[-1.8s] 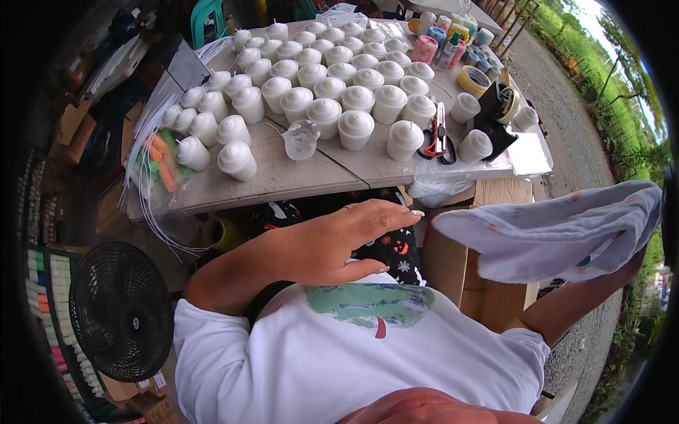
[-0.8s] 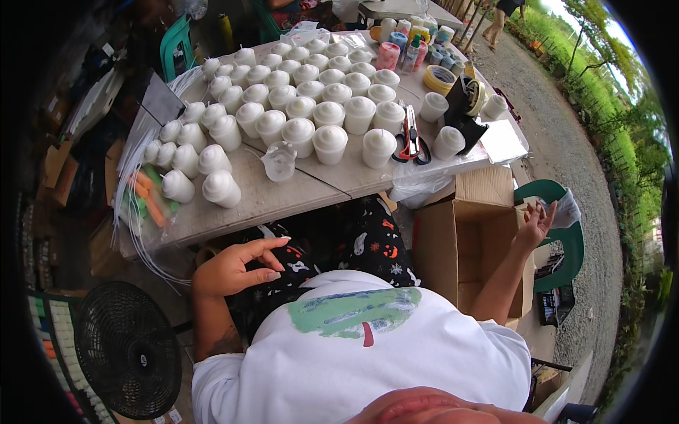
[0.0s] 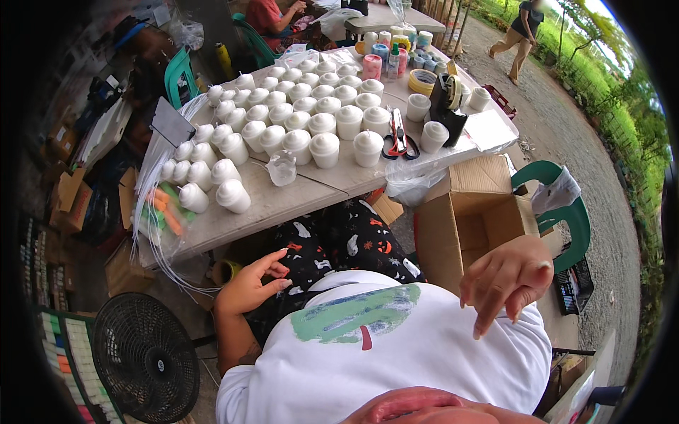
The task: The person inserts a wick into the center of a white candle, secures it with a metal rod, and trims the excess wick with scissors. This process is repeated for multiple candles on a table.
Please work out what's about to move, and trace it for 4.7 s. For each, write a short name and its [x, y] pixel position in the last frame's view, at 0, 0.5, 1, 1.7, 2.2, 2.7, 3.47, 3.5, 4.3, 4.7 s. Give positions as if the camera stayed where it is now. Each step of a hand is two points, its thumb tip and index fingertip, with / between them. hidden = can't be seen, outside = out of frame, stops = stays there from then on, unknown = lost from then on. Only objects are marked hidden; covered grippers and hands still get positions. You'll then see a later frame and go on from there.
white candle: [367, 148] [367, 148] [367, 148] [367, 148] [367, 148] [371, 146] [217, 229] [213, 226] [204, 202] [204, 202]
left hand: [286, 285]/[285, 251] [301, 186]/[259, 152] [289, 175]/[255, 149] [302, 184]/[267, 154] [296, 183]/[262, 153] [295, 184]/[265, 158] [243, 237]/[198, 217] [236, 232]/[192, 215] [242, 225]/[223, 212] [278, 201]/[270, 187]
right hand: [514, 314]/[536, 269] [357, 253]/[354, 244] [357, 250]/[353, 244] [342, 212]/[332, 197] [401, 260]/[367, 258] [368, 166]/[381, 129] [269, 243]/[251, 204] [271, 238]/[255, 203] [344, 113]/[327, 95] [346, 120]/[327, 104]

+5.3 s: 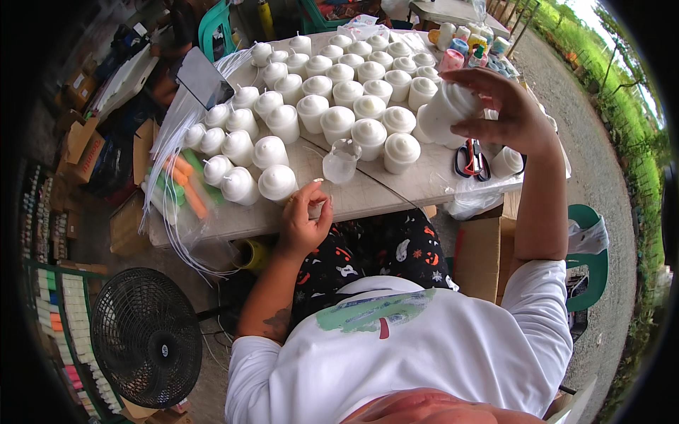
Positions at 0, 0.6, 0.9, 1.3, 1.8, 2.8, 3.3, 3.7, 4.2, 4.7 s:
white candle: [448, 114] [376, 166] stops
long white wick: hidden hidden hidden hidden hidden hidden hidden hidden [139, 107] [65, 289]
small translucent plastic piece: hidden hidden hidden [477, 131] [466, 107] hidden hidden hidden hidden hidden
left hand: [328, 201]/[320, 181] [348, 170]/[307, 134] [345, 179]/[307, 143] [346, 177]/[308, 141] [249, 242]/[212, 236] [197, 222]/[180, 213] [177, 135]/[171, 132] [173, 138]/[169, 139] [111, 112]/[109, 113] unknown
right hand: [459, 129]/[444, 76] [375, 187]/[392, 151] [444, 184]/[459, 164] [473, 157]/[477, 146] [470, 92]/[469, 90] [418, 187]/[413, 179] [386, 251]/[383, 247] [381, 254]/[380, 249] [382, 253]/[380, 249] [403, 237]/[367, 241]

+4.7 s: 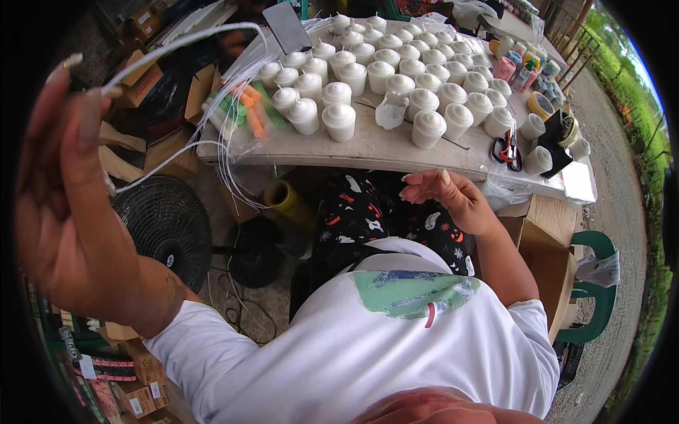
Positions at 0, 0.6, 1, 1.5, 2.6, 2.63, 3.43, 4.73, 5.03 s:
white candle: [429, 128] [429, 128] [429, 128] [429, 128] [429, 128] [429, 128] [433, 133] [412, 142] [431, 128]
long white wick: [191, 38] [441, 195] [443, 219] [416, 210] [458, 238] [470, 233] [476, 202] [463, 180] [469, 181]
left hand: [110, 179]/[81, 162] [342, 263]/[356, 239] [307, 188]/[315, 178] [400, 199]/[399, 192] [307, 200]/[307, 201] [316, 200]/[314, 199] [438, 153]/[420, 113] [424, 162]/[423, 126] [441, 141]/[437, 109]
right hand: [438, 179]/[405, 183] [441, 268]/[428, 253] [572, 266]/[573, 257] [504, 219]/[505, 196] [622, 262]/[618, 242] [637, 269]/[635, 248] [459, 150]/[459, 138] [465, 188]/[449, 185] [470, 195]/[469, 198]

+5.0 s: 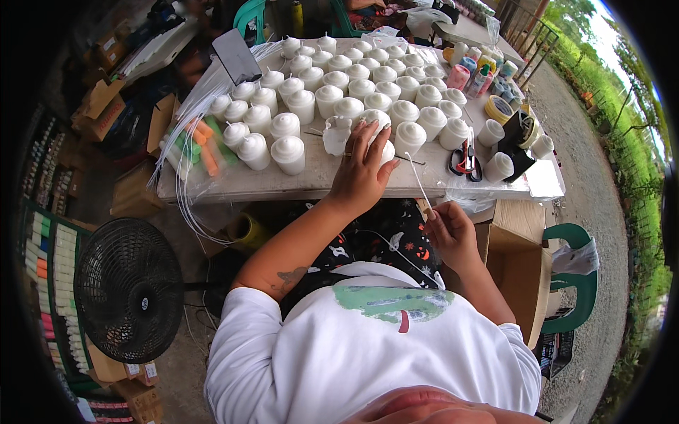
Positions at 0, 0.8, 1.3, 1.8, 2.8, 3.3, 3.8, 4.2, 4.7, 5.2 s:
white candle: [382, 152] [377, 154] [375, 154] [357, 163] [386, 157] [386, 157] [386, 157] [384, 151] [361, 159] [358, 161]
long white wick: [426, 199] [436, 212] [443, 214] [417, 216] [446, 212] [426, 226] [421, 245] [466, 208] [421, 214] [412, 212]
left hand: [394, 162]/[388, 131] [377, 168]/[366, 146] [389, 161]/[369, 124] [324, 138]/[346, 137] [398, 162]/[397, 137] [376, 211]/[373, 213] [368, 233]/[369, 232] [393, 169]/[380, 129] [325, 134]/[353, 134] [328, 144]/[343, 135]
right hand: [429, 213]/[428, 216] [442, 234]/[441, 232] [450, 234]/[451, 232] [435, 241]/[438, 235] [460, 231]/[461, 227] [451, 241]/[451, 236] [446, 258]/[446, 257] [477, 231]/[478, 233] [443, 239]/[448, 236] [433, 240]/[440, 236]

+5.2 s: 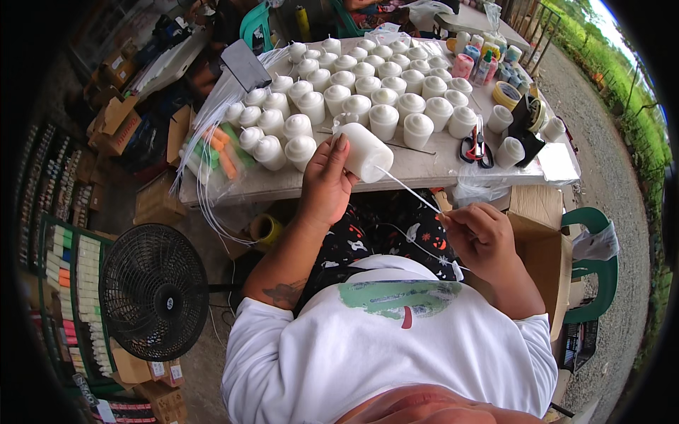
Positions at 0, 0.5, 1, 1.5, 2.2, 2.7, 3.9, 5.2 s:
white candle: [365, 154] [387, 162] [396, 165] [401, 170] [401, 169] [404, 172] [433, 214] [358, 176]
long white wick: [421, 199] [420, 194] [424, 190] [427, 197] [428, 198] [414, 252] [437, 258] [457, 269]
left hand: [336, 140]/[351, 131] [384, 166]/[344, 128] [398, 176]/[357, 128] [404, 182]/[362, 132] [408, 185]/[358, 126] [417, 194]/[363, 128] [441, 234]/[426, 189] [341, 161]/[354, 161]
right hand: [444, 226]/[449, 222] [423, 204]/[429, 200] [428, 201]/[431, 191] [428, 205]/[431, 196] [432, 205]/[434, 193] [436, 204]/[436, 196] [438, 206]/[436, 191] [440, 191]/[447, 164]

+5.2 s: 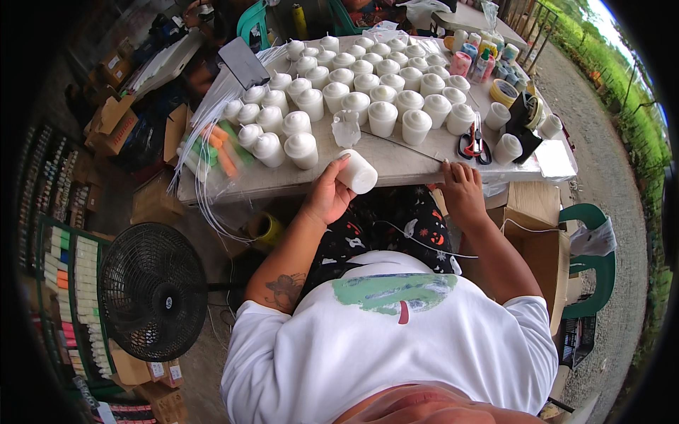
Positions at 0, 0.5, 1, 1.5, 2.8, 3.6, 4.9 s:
white candle: [356, 172] [353, 164] [351, 161] [343, 158] [289, 162] [308, 165] [322, 174]
thin dark metal rod: [403, 146] [435, 165] [423, 201] [423, 201] [407, 178] [409, 219] [487, 226]
left hand: [340, 157]/[353, 157] [334, 149]/[352, 151] [327, 144]/[343, 142] [327, 145]/[334, 138] [317, 157]/[252, 139] [325, 168]/[283, 140] [343, 179]/[288, 136]
right hand: [438, 187]/[445, 160] [488, 200]/[482, 194] [498, 239]/[490, 229] [499, 240]/[489, 226] [477, 225]/[472, 215] [540, 231]/[547, 211] [611, 292]/[622, 286]

